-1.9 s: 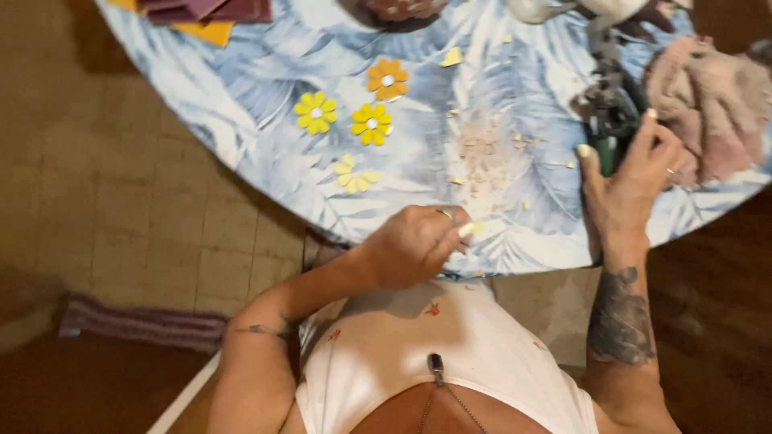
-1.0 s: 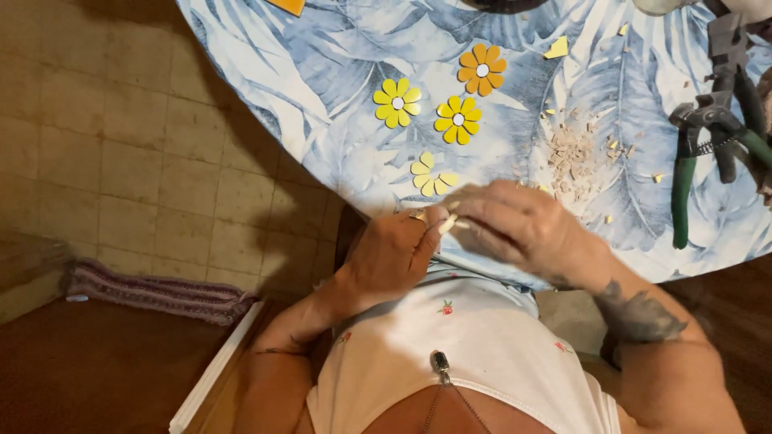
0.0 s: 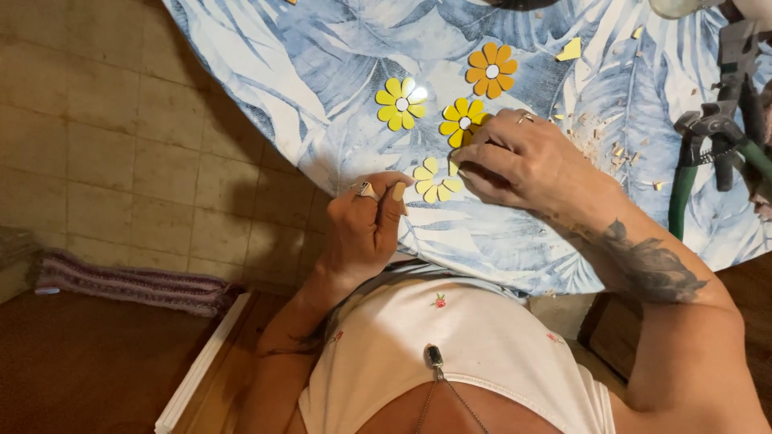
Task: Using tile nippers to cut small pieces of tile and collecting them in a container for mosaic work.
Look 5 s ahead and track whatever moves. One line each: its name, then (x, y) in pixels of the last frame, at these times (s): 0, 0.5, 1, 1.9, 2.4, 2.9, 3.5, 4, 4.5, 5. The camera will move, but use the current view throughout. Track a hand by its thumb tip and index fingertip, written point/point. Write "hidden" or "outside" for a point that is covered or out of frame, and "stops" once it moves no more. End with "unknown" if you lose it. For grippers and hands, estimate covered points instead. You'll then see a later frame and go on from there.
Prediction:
green-handled tile nippers: (709, 145) (709, 145) (709, 145) (709, 145) (709, 145) (709, 145) (709, 145) (709, 145) (716, 144) outside
angular pale yellow tile fragment: (571, 49) (571, 49) (571, 49) (571, 49) (571, 49) (576, 106) (570, 215) (563, 216) (536, 229) (547, 228)
left hand: (395, 186)/(409, 181) (394, 188)/(408, 182) (394, 188)/(409, 183) (392, 189)/(408, 180) (439, 234)/(446, 219) (524, 254)/(535, 234) (567, 248)/(574, 206) (551, 239)/(569, 215) (566, 250)/(563, 232) (565, 290)/(565, 278)
right hand: (459, 170)/(455, 159) (452, 162)/(448, 156) (449, 160)/(445, 155) (462, 198)/(461, 178) (592, 76)/(607, 37) (600, 103)/(612, 105) (596, 226)/(602, 214) (688, 210)/(695, 203) (697, 187)/(709, 197) outside

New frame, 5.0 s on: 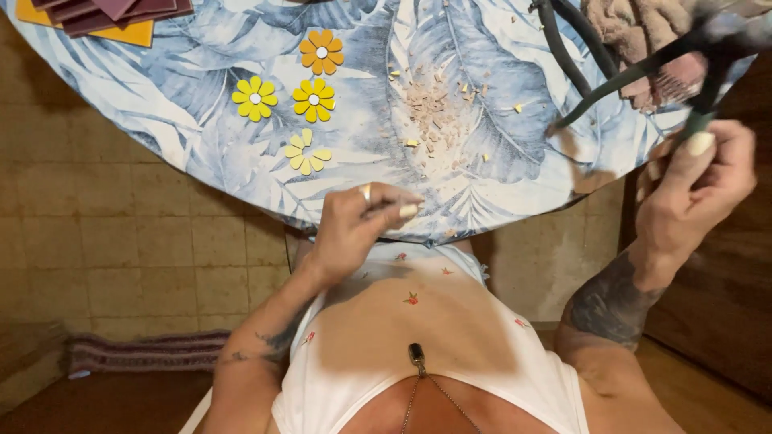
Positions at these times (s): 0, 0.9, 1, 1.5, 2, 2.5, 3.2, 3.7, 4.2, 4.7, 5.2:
green-handled tile nippers: (694, 66) (538, 108) (516, 107) (500, 111) (486, 116) (484, 73) (480, 60) (465, 69) stops
angular pale yellow tile fragment: (396, 165) (424, 164) (423, 164) (419, 168) (406, 166) (414, 93) (417, 70) (410, 62) stops
left hand: (411, 209)/(415, 201) (413, 182)/(429, 145) (413, 183)/(428, 145) (418, 189)/(426, 149) (412, 176)/(420, 142) (420, 97)/(418, 80) (407, 69)/(415, 48) (393, 62)/(404, 32) (395, 62)/(408, 39) (400, 67)/(410, 43) (400, 67)/(409, 48)
right hand: (702, 134)/(691, 137) (526, 140)/(549, 129) (512, 141)/(539, 108) (497, 146)/(503, 113) (488, 153)/(492, 116) (518, 97)/(506, 58) (523, 78)/(506, 38) (513, 89)/(494, 48) (507, 92)/(490, 54) (503, 87)/(487, 55) (503, 86)/(488, 50)

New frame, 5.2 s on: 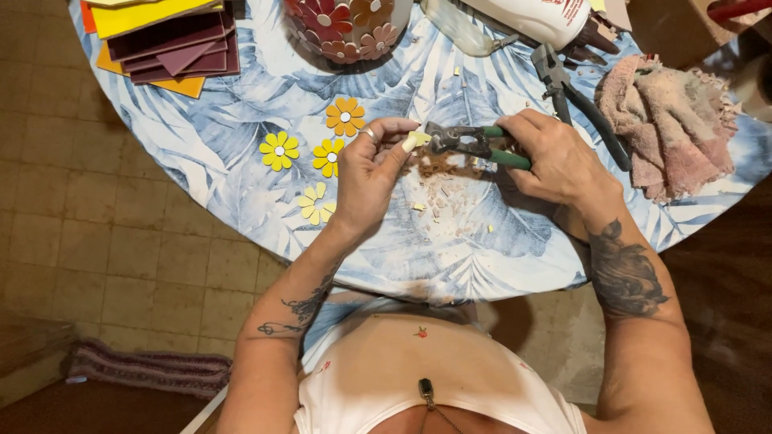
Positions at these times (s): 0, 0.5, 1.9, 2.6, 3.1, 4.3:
left hand: (409, 140)/(419, 125) (408, 139)/(405, 111) (412, 141)/(415, 119) (411, 143)/(418, 128) (406, 137)/(409, 125) (396, 135)/(401, 127)
right hand: (512, 162)/(500, 129) (517, 164)/(500, 128) (519, 163)/(505, 122) (516, 161)/(505, 122) (515, 168)/(501, 128) (492, 164)/(486, 137)

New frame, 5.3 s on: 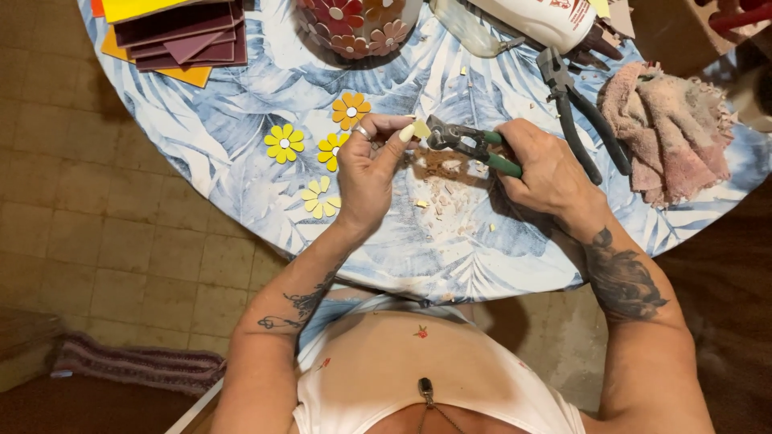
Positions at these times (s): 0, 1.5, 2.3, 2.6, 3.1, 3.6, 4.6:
angular pale yellow tile fragment: (421, 129) (423, 130) (423, 131) (423, 131) (424, 132) (422, 138) (428, 148)
left hand: (408, 132)/(413, 124) (410, 135)/(415, 124) (409, 134)/(416, 127) (410, 136)/(416, 127) (410, 134)/(416, 125) (406, 132)/(418, 125) (414, 136)/(430, 129)
right hand: (498, 161)/(494, 142) (499, 162)/(496, 141) (498, 162)/(495, 138) (497, 163)/(494, 137) (501, 163)/(497, 136) (511, 170)/(502, 136) (510, 170)/(499, 137)

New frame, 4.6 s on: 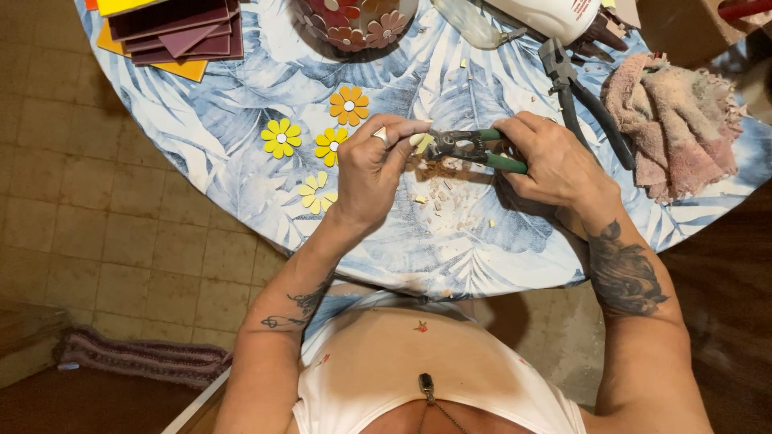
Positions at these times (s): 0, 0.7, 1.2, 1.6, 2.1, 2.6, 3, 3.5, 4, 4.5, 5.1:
left hand: (409, 130)/(425, 123) (417, 145)/(417, 160) (409, 135)/(419, 162) (412, 137)/(421, 164) (409, 142)/(417, 169) (410, 137)/(417, 166) (411, 140)/(417, 163) (410, 140)/(418, 165) (404, 139)/(415, 164) (412, 143)/(413, 166) (407, 145)/(413, 167)
right hand: (509, 165)/(498, 130) (504, 168)/(502, 147) (499, 168)/(491, 142) (491, 164)/(496, 147) (491, 159)/(496, 145) (486, 165)/(488, 137) (487, 165)/(489, 135) (490, 165)/(491, 143) (489, 162)/(488, 142) (491, 163)/(488, 137) (490, 163)/(493, 154)

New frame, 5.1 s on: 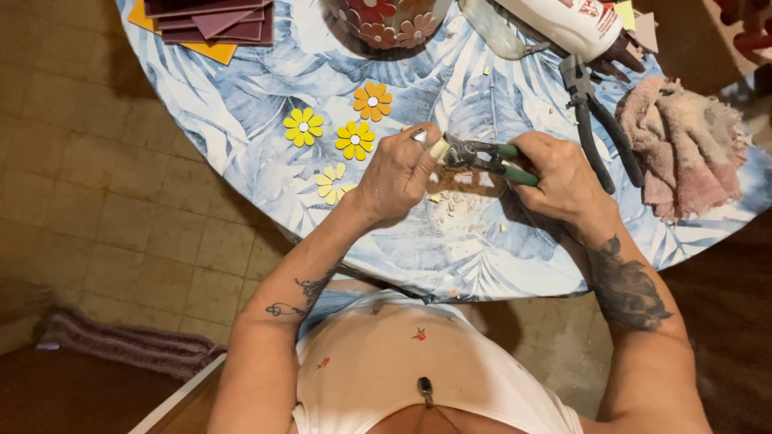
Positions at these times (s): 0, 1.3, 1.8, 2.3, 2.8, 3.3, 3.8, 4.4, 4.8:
angular pale yellow tile fragment: (443, 148) (446, 148) (443, 148) (445, 153) (444, 158) (446, 165) (447, 143) (445, 150) (445, 155)
left hand: (435, 140)/(437, 163) (439, 141)/(439, 165) (434, 138)/(438, 164) (439, 143)/(442, 167) (437, 150)/(448, 167) (442, 151)/(446, 176) (439, 139)/(442, 157) (437, 146)/(441, 164) (435, 149)/(445, 167)
right hand: (507, 168)/(510, 159) (511, 176)/(507, 149) (512, 168)/(512, 156) (511, 171)/(506, 145) (515, 170)/(517, 165) (517, 178)/(509, 156) (508, 169)/(508, 151) (509, 169)/(506, 144) (515, 168)/(518, 158)

